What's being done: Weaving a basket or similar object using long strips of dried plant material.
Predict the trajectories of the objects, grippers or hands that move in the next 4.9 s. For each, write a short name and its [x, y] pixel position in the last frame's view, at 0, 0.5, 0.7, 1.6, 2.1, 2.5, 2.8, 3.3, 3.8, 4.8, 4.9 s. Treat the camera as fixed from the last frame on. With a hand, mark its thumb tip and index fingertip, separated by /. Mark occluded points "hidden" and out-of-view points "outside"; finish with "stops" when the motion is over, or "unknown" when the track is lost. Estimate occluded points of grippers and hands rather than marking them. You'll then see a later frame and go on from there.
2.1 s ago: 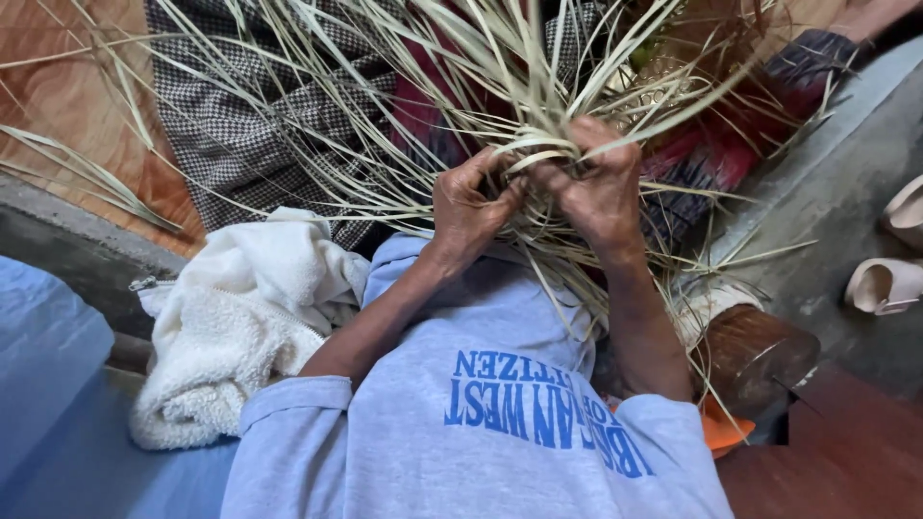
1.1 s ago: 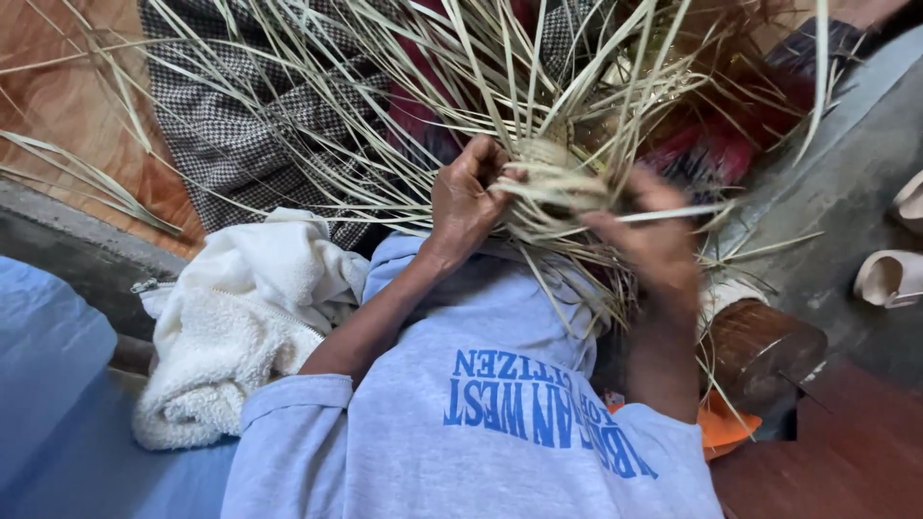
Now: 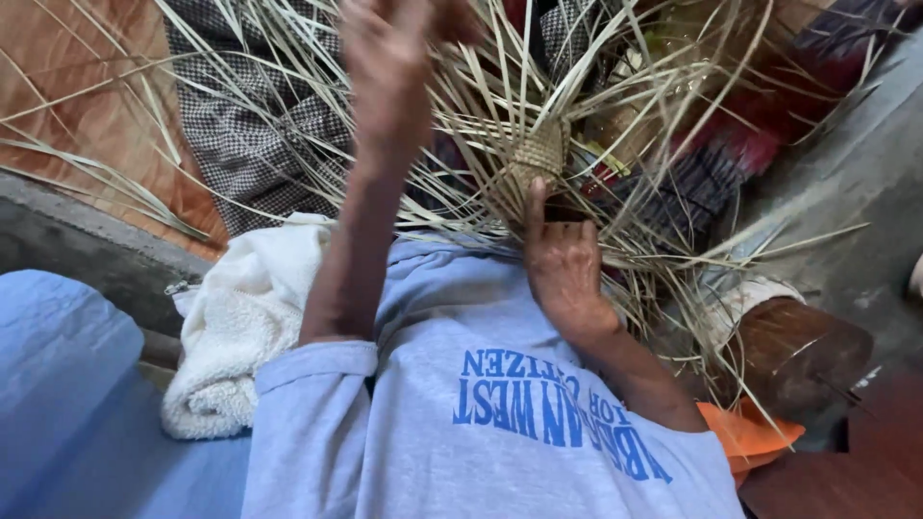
left hand: [432, 2]/outside outside [261, 7]/outside [506, 169]/[485, 167] [508, 167]/[480, 157] [513, 158]/[484, 125] [511, 161]/[463, 141] [510, 165]/[510, 169] [485, 156]/[486, 160] [502, 189]/[489, 171] [490, 179]/[483, 171]
right hand: [543, 233]/[545, 181] [603, 293]/[602, 252] [701, 312]/[676, 292] [521, 218]/[509, 198] [510, 158]/[504, 143] [515, 155]/[520, 146] [554, 113]/[565, 110] [752, 136]/[725, 143] [898, 208]/[882, 178] [497, 219]/[536, 164] [496, 218]/[532, 164]

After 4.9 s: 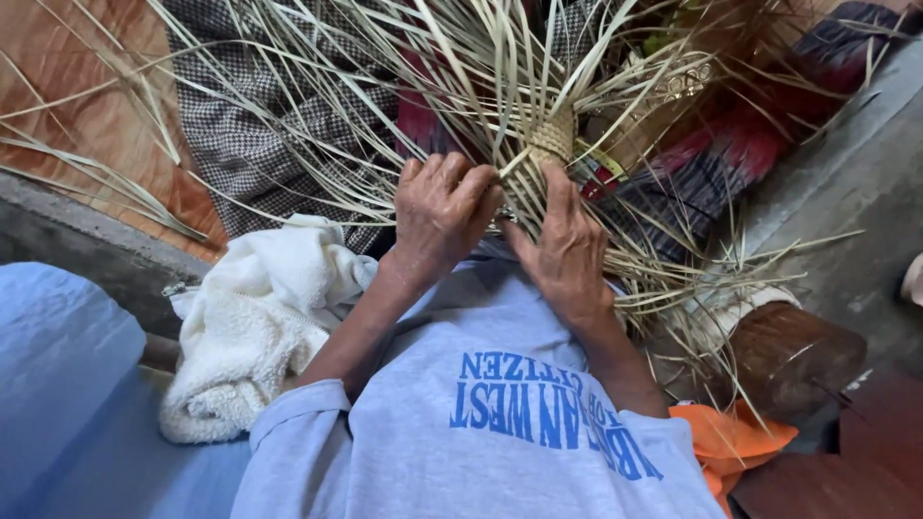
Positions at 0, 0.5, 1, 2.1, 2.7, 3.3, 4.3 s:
left hand: [499, 180]/[492, 173] [463, 177]/[468, 165] [480, 164]/[470, 176] [490, 188]/[491, 194] stops
right hand: [504, 220]/[542, 165] [497, 221]/[534, 163] [496, 219]/[535, 161] [508, 233]/[567, 169] [589, 232]/[592, 234] [658, 295]/[665, 266] [547, 192]/[568, 182]

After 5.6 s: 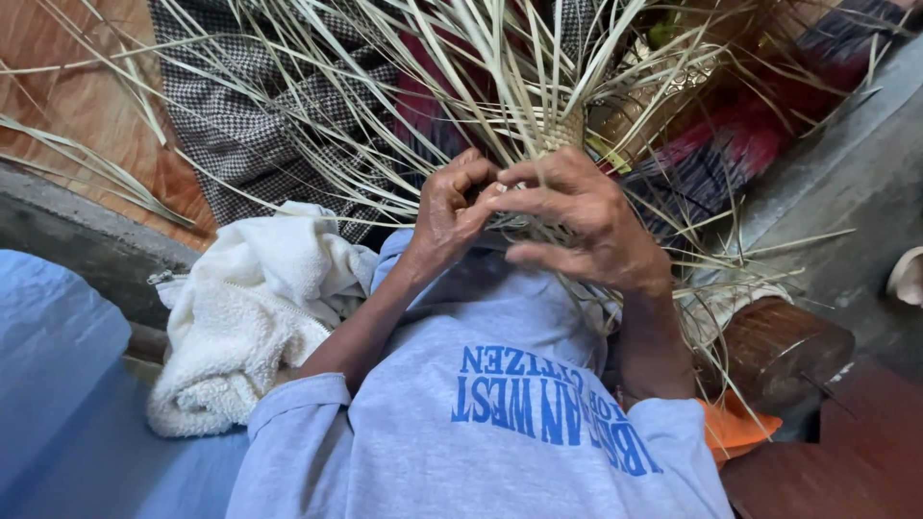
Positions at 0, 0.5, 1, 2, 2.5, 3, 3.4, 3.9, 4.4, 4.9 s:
left hand: [506, 184]/[506, 192] [508, 189]/[509, 190] [499, 175]/[502, 187] [497, 179]/[503, 187] [499, 169]/[479, 162] [509, 177]/[501, 181] [503, 176]/[499, 169] [504, 179]/[510, 175] [489, 197]/[480, 200] [500, 178]/[498, 180]
right hand: [505, 249]/[493, 205] [519, 238]/[516, 229] [587, 274]/[567, 270] [512, 209]/[520, 173] [514, 209]/[525, 175] [514, 206]/[524, 175] [513, 211]/[521, 176] [509, 187]/[512, 177] [523, 178]/[523, 174] [526, 177]/[525, 175]

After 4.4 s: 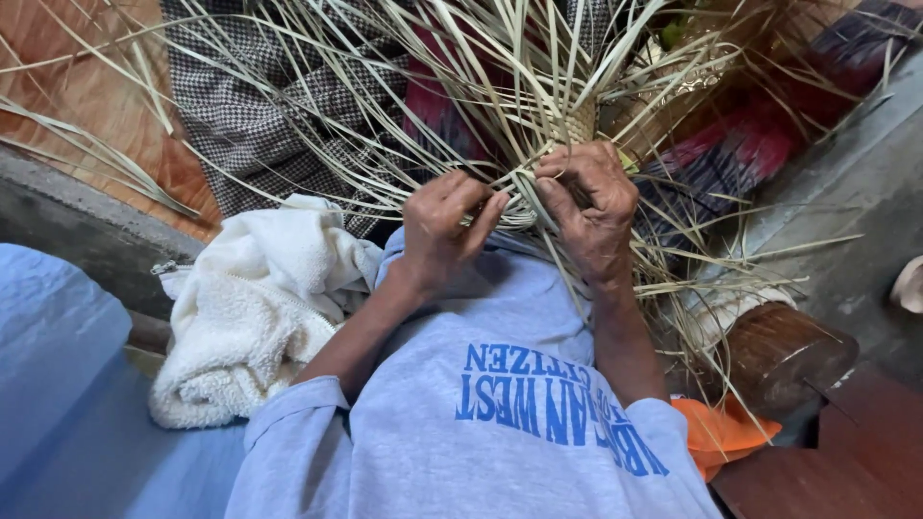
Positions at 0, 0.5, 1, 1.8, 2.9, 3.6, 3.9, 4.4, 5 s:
left hand: [500, 194]/[491, 197] [512, 175]/[510, 177] [515, 178]/[506, 172] [491, 180]/[503, 171] [513, 180]/[514, 177] [516, 179]/[521, 180] [520, 184]/[519, 178] [519, 186]/[522, 180] [508, 180]/[512, 180]
right hand: [536, 176]/[536, 171] [540, 175]/[539, 173] [539, 174]/[540, 173] [531, 196]/[527, 189] [745, 297]/[816, 303] [534, 206]/[577, 212] [523, 209]/[554, 216] [526, 212]/[540, 212] [738, 386]/[696, 358]

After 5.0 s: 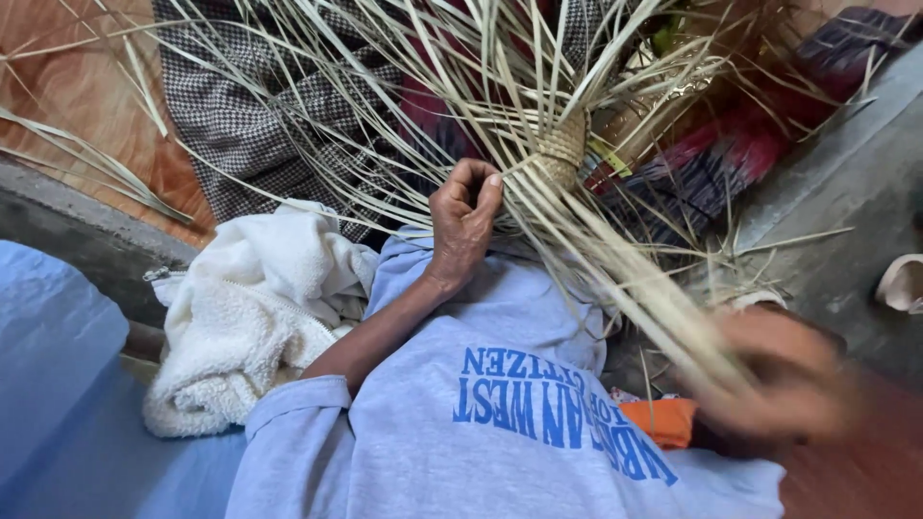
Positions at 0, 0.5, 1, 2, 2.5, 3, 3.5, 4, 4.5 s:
left hand: [499, 182]/[503, 183] [499, 177]/[507, 182] [503, 176]/[510, 179] [503, 176]/[510, 182] [509, 177]/[514, 184] [516, 179]/[518, 182] [513, 178]/[520, 181] [526, 185]/[532, 189] [517, 182]/[524, 187]
right hand: [729, 381]/[688, 354] [655, 183]/[658, 136] [524, 199]/[523, 183] [529, 186]/[522, 171] [534, 206]/[526, 194] [518, 177]/[536, 170] [540, 200]/[531, 191] [527, 175]/[528, 169] [536, 206]/[538, 188]

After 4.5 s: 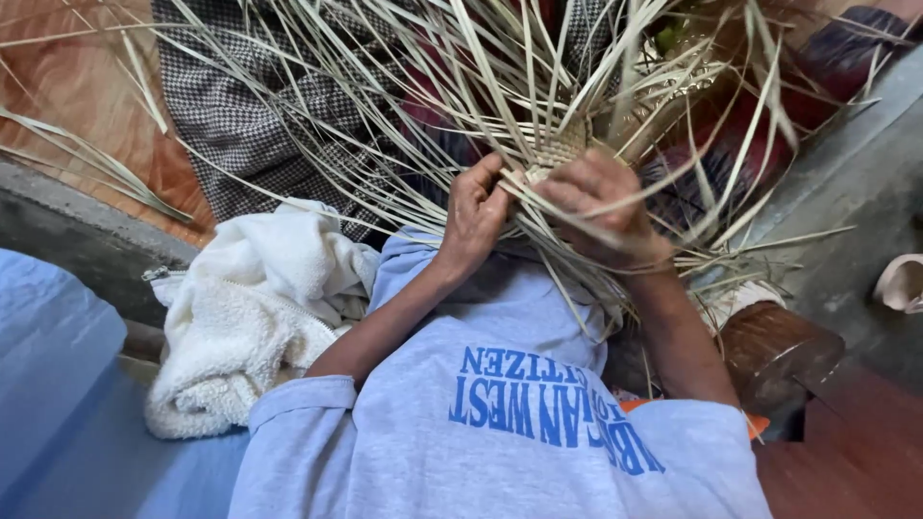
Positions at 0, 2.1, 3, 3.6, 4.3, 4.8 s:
left hand: [521, 181]/[527, 186] [532, 188]/[520, 181] [513, 162]/[512, 172] [535, 196]/[522, 188] [536, 191]/[525, 181] [535, 178]/[534, 184]
right hand: [539, 206]/[541, 187] [864, 319]/[920, 311] [546, 209]/[540, 196] [530, 180]/[519, 170] [876, 203]/[885, 185] [888, 284]/[886, 197]

